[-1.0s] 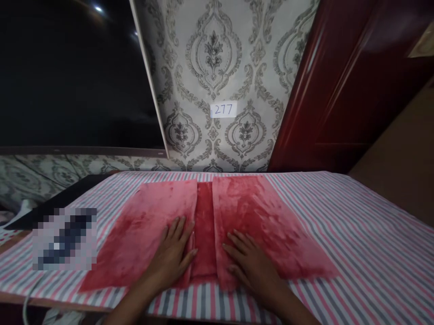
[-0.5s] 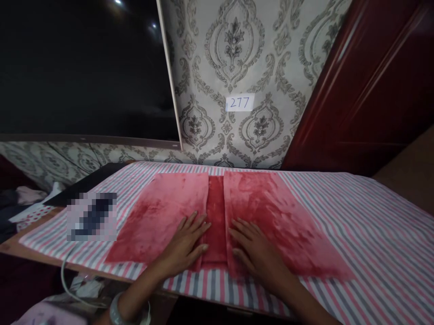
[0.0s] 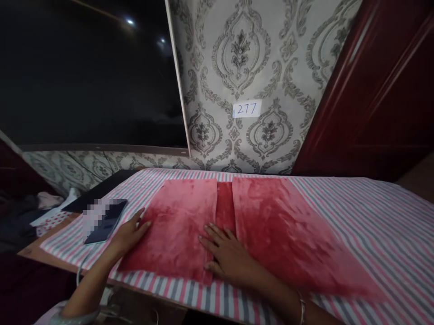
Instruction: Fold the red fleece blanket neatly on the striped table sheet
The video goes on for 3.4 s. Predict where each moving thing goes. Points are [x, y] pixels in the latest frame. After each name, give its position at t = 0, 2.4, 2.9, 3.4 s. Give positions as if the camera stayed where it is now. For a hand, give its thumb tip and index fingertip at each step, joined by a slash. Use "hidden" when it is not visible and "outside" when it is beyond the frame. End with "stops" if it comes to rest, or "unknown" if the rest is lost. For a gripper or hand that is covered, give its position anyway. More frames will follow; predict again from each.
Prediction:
red fleece blanket: [226, 226] [231, 224] [275, 228] [276, 222]
left hand: [151, 220]/[147, 210] [165, 178]/[181, 178] [230, 193]/[227, 187] [237, 196]/[231, 190]

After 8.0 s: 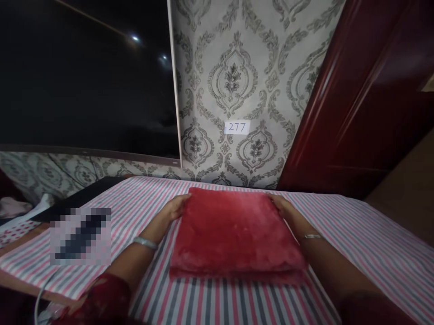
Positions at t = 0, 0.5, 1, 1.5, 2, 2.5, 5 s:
red fleece blanket: [233, 230] [228, 230] [230, 226] [236, 225] [235, 227] [233, 229] [234, 217]
left hand: [194, 198]/[198, 197] [198, 197]/[194, 188] unknown
right hand: [264, 192]/[259, 198] [262, 192]/[261, 192] [295, 230]/[292, 237] [300, 260]/[298, 261] [307, 261]/[305, 263] [312, 272]/[309, 266] [318, 260]/[313, 267]

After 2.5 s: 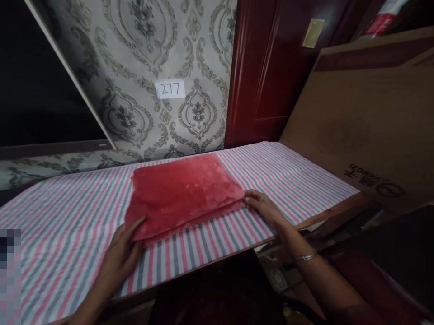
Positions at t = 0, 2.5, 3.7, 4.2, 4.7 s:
red fleece blanket: [183, 192] [176, 181] [180, 200] [186, 198] [186, 198]
left hand: [142, 238]/[142, 216] [120, 207]/[115, 210] unknown
right hand: [243, 198]/[242, 196] [241, 187]/[241, 193] [223, 164]/[221, 167] [211, 159]/[210, 160] [215, 160]/[214, 160]

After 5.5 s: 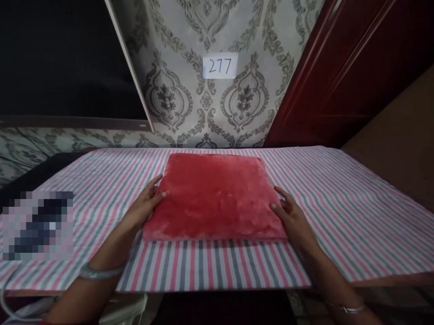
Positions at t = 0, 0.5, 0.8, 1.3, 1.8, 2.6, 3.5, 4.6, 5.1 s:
red fleece blanket: [215, 194] [217, 193] [216, 193] [215, 180] [219, 223] [218, 219] [215, 218] stops
left hand: [170, 189]/[164, 175] [165, 243]/[163, 223] [160, 232]/[176, 217] [115, 186]/[115, 151] unknown
right hand: [270, 203]/[273, 186] [279, 236]/[285, 213] [274, 235]/[263, 215] [334, 184]/[331, 161] [258, 158]/[255, 164] [258, 168]/[255, 170] [225, 182]/[227, 171] [257, 169]/[261, 166] [261, 164]/[260, 166]

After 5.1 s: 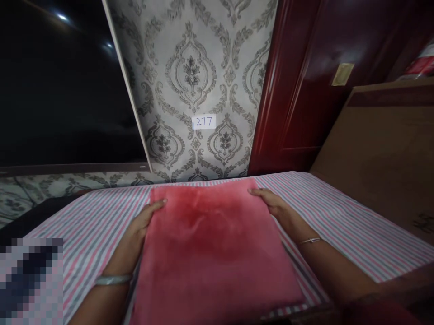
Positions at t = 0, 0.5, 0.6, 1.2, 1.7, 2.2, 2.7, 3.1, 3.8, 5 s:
red fleece blanket: [210, 244] [200, 176] [204, 210] [208, 220] [208, 221] [206, 221] [209, 221] [207, 227] [208, 224] [207, 221]
left hand: [169, 201]/[172, 200] [146, 190]/[145, 178] [150, 229]/[150, 215] [201, 232]/[197, 211] [206, 239]/[202, 217] [191, 238]/[186, 217] [194, 196]/[193, 185] [203, 201]/[199, 193] [192, 200]/[188, 192] [175, 201]/[163, 189]
right hand: [246, 191]/[246, 193] [262, 182]/[265, 173] [259, 220]/[260, 214] [218, 228]/[217, 206] [212, 235]/[214, 214] [226, 234]/[227, 213] [220, 192]/[219, 182] [213, 200]/[215, 191] [222, 199]/[223, 190] [241, 196]/[244, 185]

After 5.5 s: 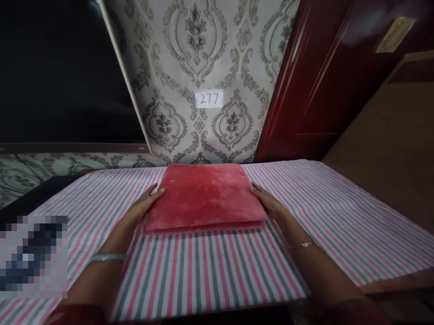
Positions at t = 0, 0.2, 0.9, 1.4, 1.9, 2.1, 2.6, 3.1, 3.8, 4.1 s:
left hand: [166, 188]/[159, 186] [167, 202]/[157, 190] [167, 208]/[158, 195] [160, 207]/[148, 197] [202, 202]/[199, 187] [201, 206]/[199, 192] stops
right hand: [247, 187]/[246, 182] [247, 200]/[245, 188] [248, 205]/[247, 193] [251, 205]/[253, 194] [211, 200]/[210, 186] [211, 203]/[211, 190] stops

